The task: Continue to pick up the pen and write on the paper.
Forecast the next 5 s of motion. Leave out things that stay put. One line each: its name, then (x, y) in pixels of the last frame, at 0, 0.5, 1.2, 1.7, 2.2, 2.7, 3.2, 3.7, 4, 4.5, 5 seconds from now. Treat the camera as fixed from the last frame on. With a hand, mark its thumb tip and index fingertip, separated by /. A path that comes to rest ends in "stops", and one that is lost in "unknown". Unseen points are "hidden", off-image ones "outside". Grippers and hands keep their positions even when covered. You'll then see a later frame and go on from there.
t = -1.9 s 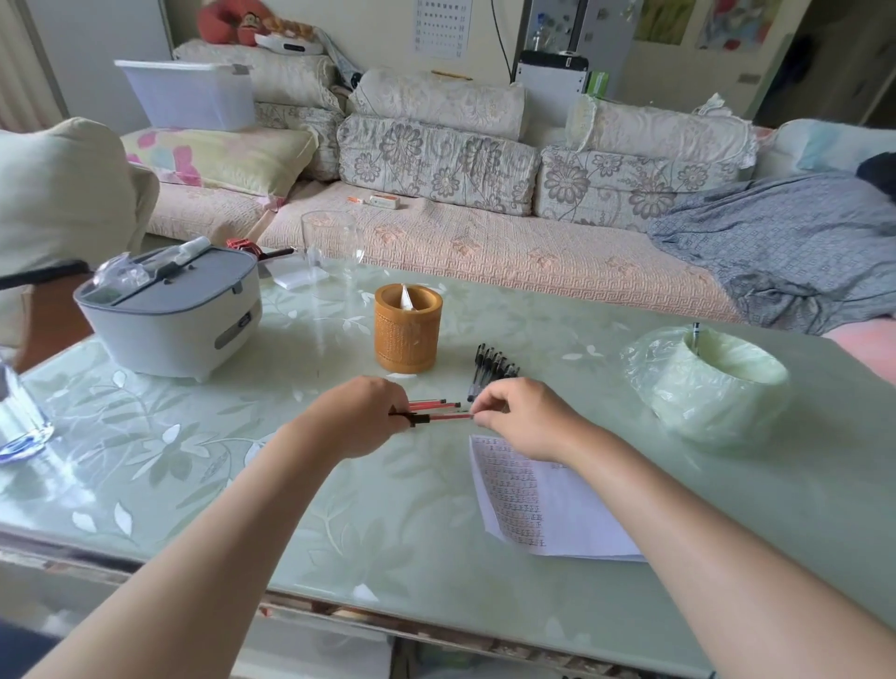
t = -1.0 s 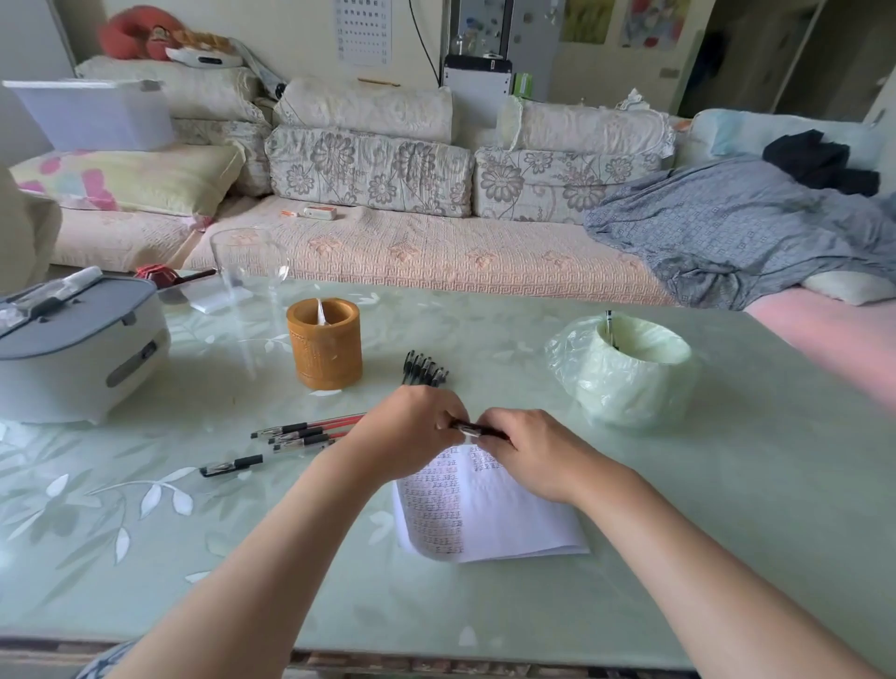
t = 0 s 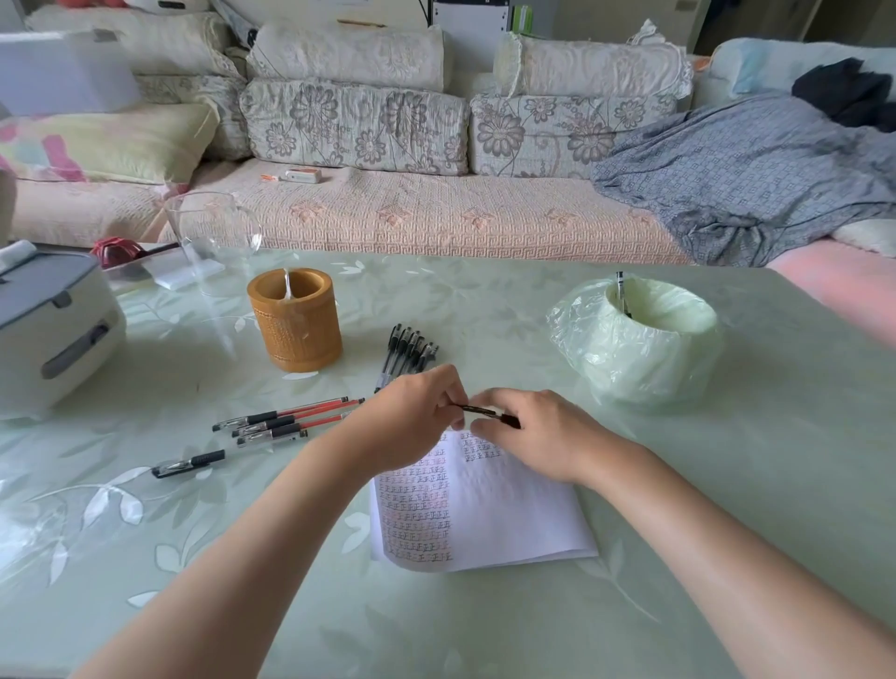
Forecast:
red gel pen with black grip: (507, 419) (539, 419) (558, 397) (568, 436) (563, 438) (559, 439) (563, 445) (562, 441) (562, 445) (558, 445) (570, 415)
clear pen cap with black clip: (472, 409) (460, 450) (465, 449) (465, 451) (466, 454) (467, 451) (467, 451) (467, 451) (467, 451) (466, 451) (454, 452)
left hand: (458, 405)/(461, 408) (447, 441)/(454, 437) (500, 497)/(492, 420) (501, 484)/(496, 443) (503, 486)/(502, 441) (504, 484)/(503, 440) (504, 485)/(501, 439) (504, 486)/(501, 440) (504, 485)/(501, 439) (505, 485)/(502, 439) (473, 465)/(481, 428)
right hand: (474, 418)/(467, 412) (549, 431)/(508, 397) (524, 424)/(514, 431) (515, 454)/(523, 450) (510, 456)/(525, 454) (507, 458)/(523, 453) (509, 462)/(522, 457) (509, 461)/(525, 454) (509, 461)/(522, 456) (507, 465)/(522, 457) (512, 429)/(520, 423)

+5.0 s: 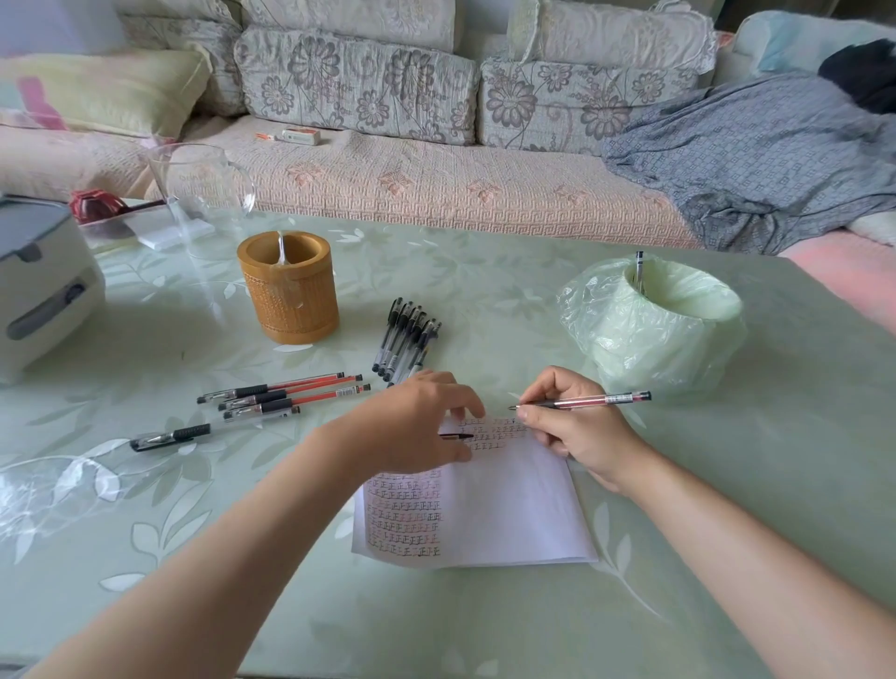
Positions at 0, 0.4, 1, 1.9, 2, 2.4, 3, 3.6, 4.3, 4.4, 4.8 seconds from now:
red gel pen with black grip: (582, 402) (543, 405) (508, 408) (538, 414) (533, 416) (439, 397) (453, 349) (421, 372) (427, 365) stops
clear gel pen with black grip: (213, 428) (213, 428) (213, 428) (213, 428) (213, 428) (213, 428) (213, 428) (309, 400) (423, 367) (421, 371) (450, 395)
clear pen cap with black clip: (456, 435) (459, 421) (463, 405) (433, 399) (429, 399) (414, 396) (440, 315) (440, 334) (444, 333) stops
clear pen cap with black clip: (150, 442) (150, 442) (150, 442) (150, 442) (150, 442) (150, 442) (150, 442) hidden hidden hidden (397, 405)
left hand: (477, 450)/(486, 412) (454, 418)/(454, 418) (448, 401)/(460, 399) (494, 432)/(475, 453) (485, 436)/(468, 457) (407, 393)/(403, 405) (278, 402)/(283, 398) (302, 396)/(312, 395) (398, 380)/(399, 368) (382, 396)/(388, 384) (400, 415)/(401, 433)
right hand: (519, 414)/(529, 408) (534, 388)/(509, 362) (502, 415)/(492, 403) (459, 440)/(523, 439) (454, 444)/(516, 441) (436, 410)/(427, 388) (457, 367)/(474, 385) (446, 377)/(441, 390) (419, 376)/(416, 386) (446, 372)/(441, 382) (499, 422)/(498, 377)

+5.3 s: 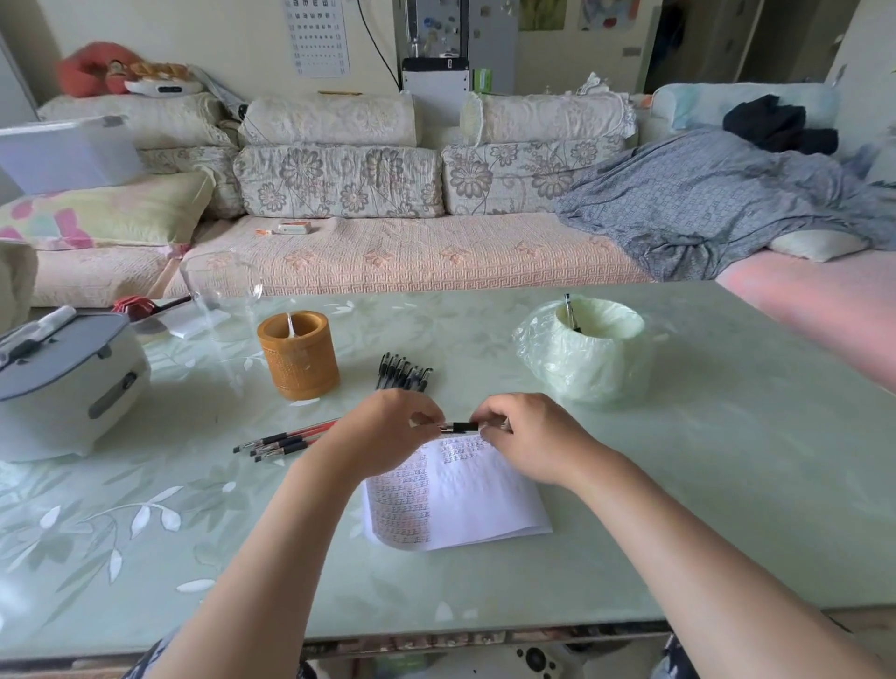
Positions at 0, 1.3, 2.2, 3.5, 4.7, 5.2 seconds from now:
clear gel pen with black grip: (469, 427) (488, 433) (541, 430) (545, 437) (545, 440) (549, 425)
clear pen cap with black clip: (438, 427) (456, 441) hidden hidden hidden hidden
left hand: (441, 427)/(444, 423) (442, 431)/(454, 424) (470, 441)/(456, 433) (478, 441)/(454, 432) (478, 442)/(454, 431) (470, 447)/(452, 432)
right hand: (484, 427)/(471, 426) (494, 423)/(475, 405) (493, 445)/(498, 439) (489, 454)/(504, 449) (487, 457)/(502, 453) (492, 438)/(503, 434)

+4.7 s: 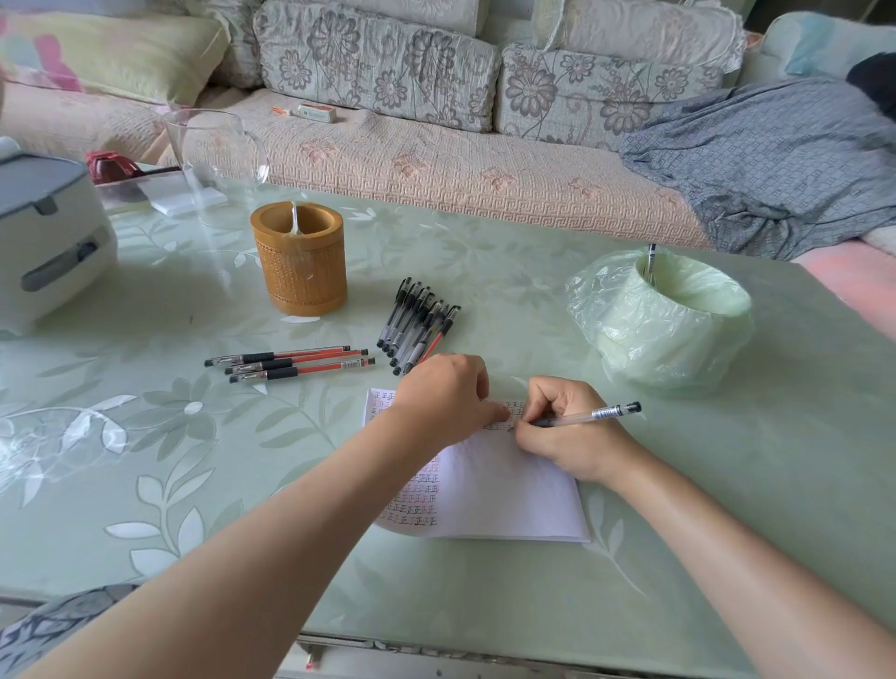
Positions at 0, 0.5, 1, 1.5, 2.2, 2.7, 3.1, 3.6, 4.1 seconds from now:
clear gel pen with black grip: (582, 417) (590, 400) (560, 399) (547, 390) (519, 398) (559, 401) (557, 407) (541, 407) (462, 363)
clear pen cap with black clip: hidden hidden (465, 409) (467, 381) (491, 396) hidden hidden hidden (425, 344)
left hand: (508, 408)/(481, 390) (498, 414)/(477, 390) (460, 409)/(448, 400) (461, 382)/(463, 371) (499, 401)/(487, 398) (523, 416)/(506, 428) (520, 428)/(501, 429) (500, 412)/(485, 414) (417, 344)/(415, 333)
right hand: (519, 431)/(540, 430) (527, 408)/(544, 407) (534, 385)/(506, 358) (533, 361)/(523, 325) (506, 404)/(492, 395) (486, 427)/(549, 424) (473, 436)/(540, 426) (473, 425)/(510, 418) (498, 379)/(478, 371)

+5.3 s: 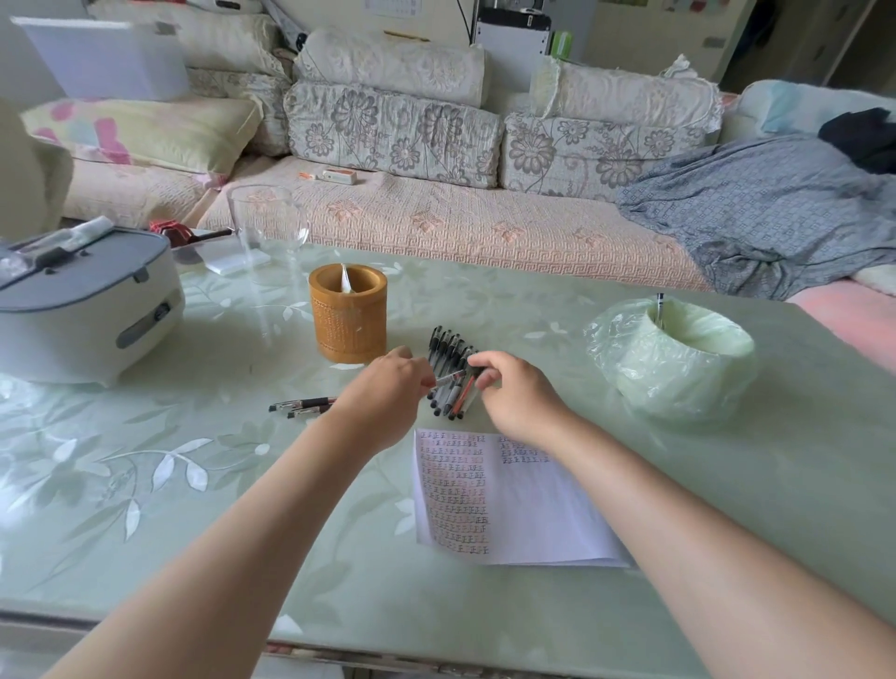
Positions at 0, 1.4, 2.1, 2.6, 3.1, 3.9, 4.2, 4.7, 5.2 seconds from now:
clear gel pen with black grip: (456, 374) (484, 380) stops
red gel pen with black grip: hidden (547, 474) (564, 446) (560, 447) (570, 463) (564, 454) (593, 413) (590, 453) (589, 457)
clear pen cap with black clip: hidden (516, 469) (543, 439) (531, 442) (496, 471) hidden hidden hidden hidden
left hand: (426, 378)/(432, 379) (507, 473)/(515, 479) (534, 444)/(536, 449) (522, 442)/(521, 444) (491, 455)/(484, 453) (511, 448)/(507, 432) (517, 458)/(499, 437) (520, 459)/(500, 424) (523, 461)/(499, 425)
right hand: (491, 384)/(469, 361) (563, 483)/(552, 473) (540, 441)/(534, 457) (530, 443)/(533, 449) (523, 487)/(537, 451) (573, 436)/(545, 398) (555, 418)/(535, 431) (538, 466)/(551, 463) (535, 469)/(556, 468)

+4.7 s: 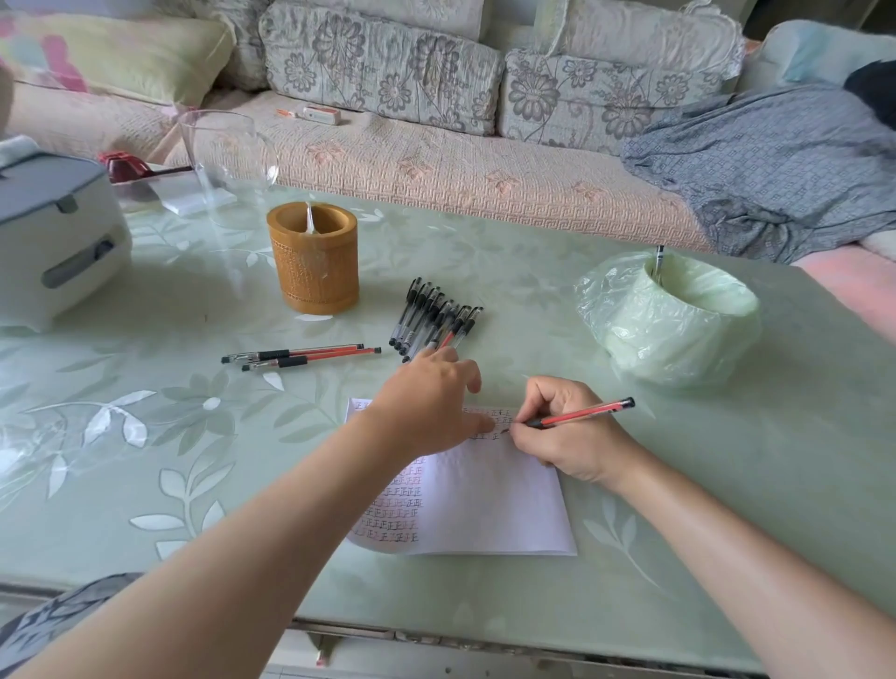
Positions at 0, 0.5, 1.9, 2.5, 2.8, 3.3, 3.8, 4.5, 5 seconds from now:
red gel pen with black grip: (571, 416) (570, 420) (571, 423) (576, 408) (558, 404) (521, 387) (508, 404) (554, 428) (496, 390)
clear pen cap with black clip: hidden hidden hidden hidden (431, 418) (442, 416) (462, 407) (508, 443) (468, 381)
left hand: (495, 421)/(477, 384) (499, 423)/(475, 385) (499, 423)/(475, 384) (495, 419)/(476, 383) (447, 381)/(455, 368) (439, 423)/(434, 413) (449, 395)/(452, 399) (514, 436)/(509, 445) (460, 365)/(462, 380)
right hand: (514, 428)/(528, 425) (511, 432)/(532, 432) (513, 438)/(530, 435) (513, 417)/(531, 416) (519, 396)/(498, 378) (520, 390)/(523, 371) (507, 408)/(488, 398) (479, 445)/(549, 443) (512, 401)/(488, 388)

